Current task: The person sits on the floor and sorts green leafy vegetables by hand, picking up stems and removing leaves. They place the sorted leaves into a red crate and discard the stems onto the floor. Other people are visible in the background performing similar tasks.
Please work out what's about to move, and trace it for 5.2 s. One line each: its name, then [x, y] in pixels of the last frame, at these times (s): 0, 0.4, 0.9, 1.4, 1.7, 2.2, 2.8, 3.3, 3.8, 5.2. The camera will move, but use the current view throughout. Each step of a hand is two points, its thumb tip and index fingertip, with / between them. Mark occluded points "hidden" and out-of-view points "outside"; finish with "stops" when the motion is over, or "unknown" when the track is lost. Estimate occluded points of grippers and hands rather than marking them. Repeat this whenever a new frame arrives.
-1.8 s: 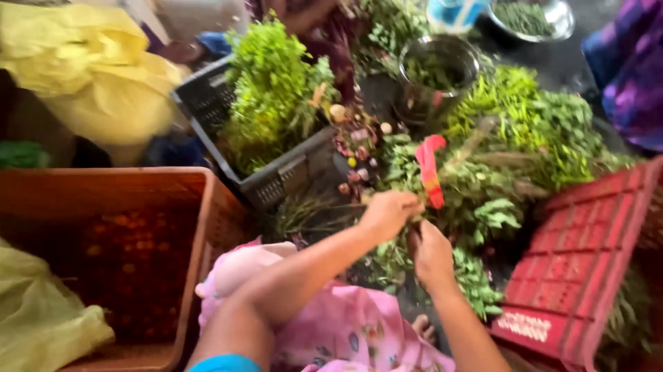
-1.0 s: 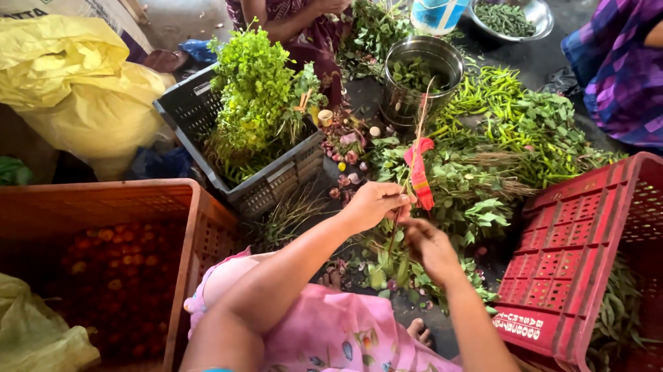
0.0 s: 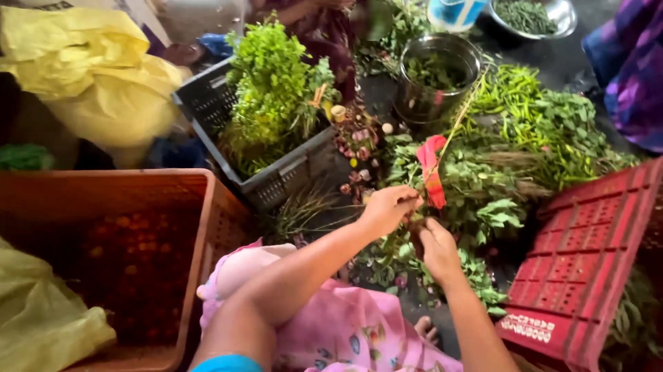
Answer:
leafy green stem: [420, 193] [414, 191] [409, 181] [392, 189] [336, 150] hidden hidden hidden hidden hidden
leafy green stem with branching roots: hidden hidden hidden hidden hidden hidden [421, 221] [483, 233] [487, 237] [465, 239]
left hand: [419, 199]/[417, 200] [416, 191]/[415, 190] [409, 181]/[411, 179] [396, 178]/[396, 175] [325, 171]/[324, 170] [310, 189]/[301, 168] [353, 209]/[345, 196] [478, 250]/[477, 226] [477, 220]/[464, 221] [478, 234]/[476, 245]
right hand: [423, 229]/[414, 229] [421, 227]/[413, 222] [413, 228]/[412, 228] [400, 227]/[392, 228] [450, 236]/[440, 230] [421, 268]/[419, 266] [438, 250]/[444, 250] [485, 242]/[487, 234] [498, 237]/[492, 233] [493, 257]/[497, 236]

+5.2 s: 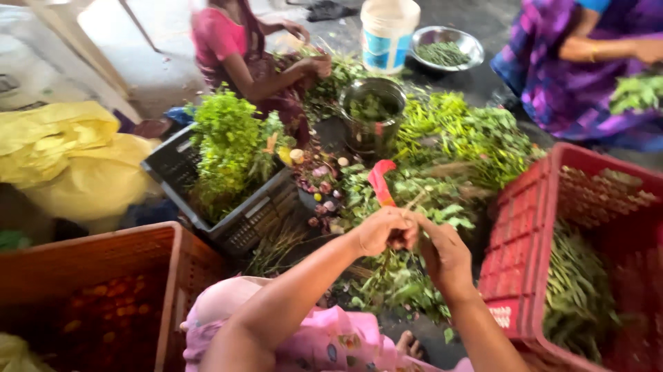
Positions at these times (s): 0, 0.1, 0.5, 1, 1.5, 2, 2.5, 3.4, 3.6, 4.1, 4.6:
leafy green stem with branching roots: [399, 232] [402, 243] [385, 237] [360, 231] [324, 192] [364, 230] [368, 226] [375, 224] [375, 225] [372, 235] [363, 238]
left hand: [408, 226]/[409, 237] [410, 229]/[410, 242] [393, 231]/[398, 233] [375, 211]/[367, 231] [315, 167]/[321, 181] [368, 198]/[370, 207] [369, 205]/[373, 216] [376, 212]/[371, 218] [374, 210]/[368, 212] [378, 214]/[370, 217] [375, 210]/[375, 222]
right hand: [426, 244]/[422, 224] [425, 243]/[419, 231] [393, 243]/[394, 239] [382, 247]/[375, 251] [385, 248]/[374, 250] [365, 252]/[372, 234] [370, 251]/[372, 243] [368, 255]/[371, 246] [370, 257]/[372, 250] [368, 257]/[370, 255] [356, 273]/[356, 268]

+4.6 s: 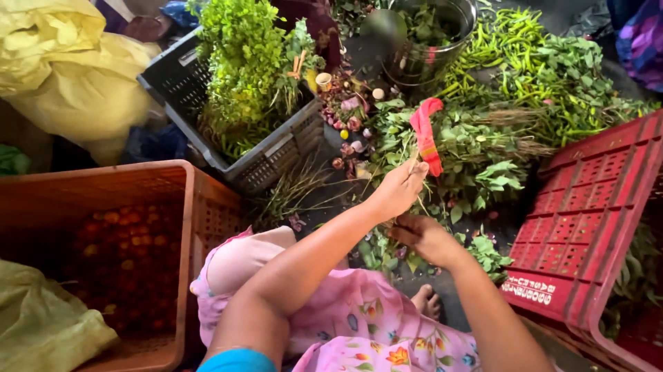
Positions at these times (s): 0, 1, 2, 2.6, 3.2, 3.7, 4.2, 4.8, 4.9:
leafy green stem with branching roots: [404, 196] [363, 135] [419, 189] [415, 164] [371, 164] [387, 156] [409, 164] [399, 157] [402, 155]
left hand: [424, 167]/[422, 180] [375, 127]/[375, 131] [431, 166]/[418, 187] [419, 157]/[419, 173] [401, 152]/[401, 168] [384, 124]/[381, 150] [415, 157]/[412, 175] [402, 144]/[401, 165] [403, 144]/[402, 165]
right hand: [392, 235]/[391, 227] [418, 220]/[413, 221] [398, 231]/[398, 231] [405, 209]/[408, 202] [408, 200]/[409, 205] [424, 203]/[415, 198] [403, 213]/[404, 205] [407, 210]/[399, 209] [411, 212]/[402, 211]

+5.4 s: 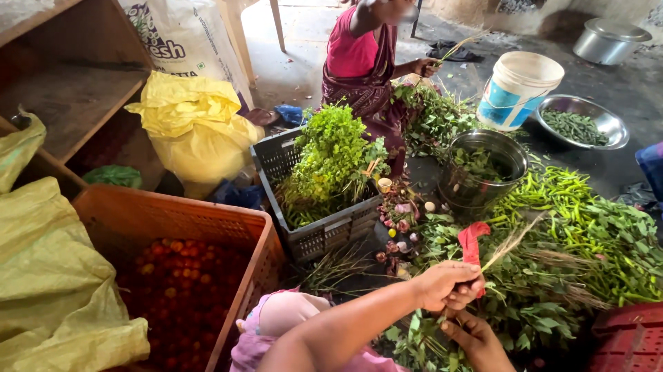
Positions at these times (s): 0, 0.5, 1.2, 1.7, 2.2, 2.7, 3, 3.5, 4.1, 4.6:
leafy green stem with branching roots: [466, 284] [473, 284] [446, 251] [460, 263] [469, 266] [445, 249] [452, 253] [448, 244] [440, 250] [459, 254]
left hand: [478, 271]/[472, 290] [480, 279]/[474, 297] [449, 233]/[447, 247] [459, 245]/[461, 260] [472, 261]/[471, 275] [446, 234]/[444, 249] [453, 243]/[451, 258] [449, 237]/[440, 243] [443, 236]/[441, 249] [454, 243]/[454, 259]
right hand: [444, 326]/[440, 316] [450, 317]/[454, 312] [455, 315]/[444, 311] [436, 311]/[435, 304] [455, 303]/[452, 300] [466, 315]/[466, 316] [442, 310]/[440, 299] [447, 302]/[450, 304] [428, 311]/[423, 305] [456, 308]/[452, 312]

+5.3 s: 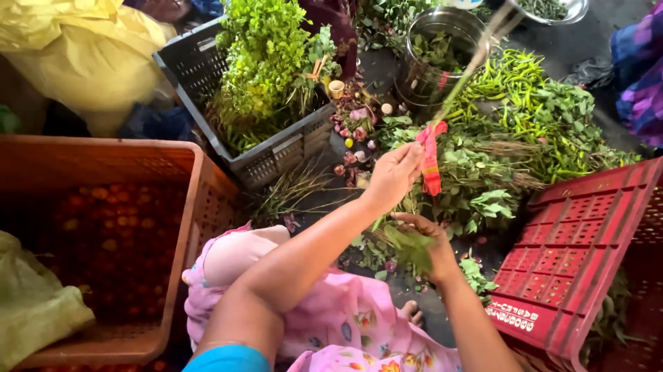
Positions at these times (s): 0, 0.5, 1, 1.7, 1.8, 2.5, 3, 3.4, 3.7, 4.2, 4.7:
leafy green stem with branching roots: [414, 160] [428, 174] [413, 162] [417, 161] [419, 160] [405, 153] [408, 159] [405, 165] [397, 147] [398, 153] hidden
left hand: [420, 151]/[419, 170] [429, 159]/[429, 175] [417, 153]/[419, 170] [418, 157]/[420, 175] [420, 156]/[422, 174] [405, 142]/[409, 160] [405, 141]/[409, 159] [399, 141]/[402, 156] [391, 132]/[396, 150] [396, 133]/[399, 150] [291, 187]/[285, 178]
right hand: [408, 229]/[397, 226] [400, 225]/[394, 220] [391, 213]/[386, 209] [405, 215]/[395, 213] [404, 218]/[394, 218] [404, 225]/[398, 222] [400, 223]/[398, 212] [394, 227]/[391, 217] [418, 222]/[407, 218] [408, 225]/[404, 223] [463, 220]/[457, 223]

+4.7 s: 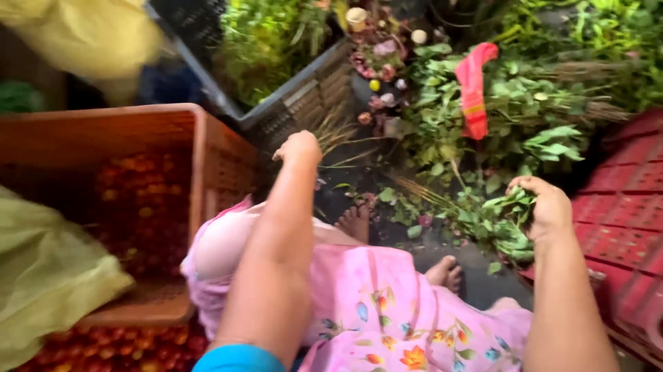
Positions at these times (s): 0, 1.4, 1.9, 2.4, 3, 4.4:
leafy green stem with a pale root: hidden [574, 182] [481, 170] [459, 154] [459, 170] [426, 118]
left hand: [312, 152]/[306, 143] [327, 149]/[324, 143] [476, 177]/[484, 168] [460, 163]/[468, 165] [457, 176]/[464, 182] [428, 116]/[439, 114]
right hand: [514, 179]/[507, 183] [586, 174]/[576, 164] [467, 191]/[464, 182] [455, 180]/[451, 164] [428, 213]/[428, 206] [460, 174]/[447, 175]

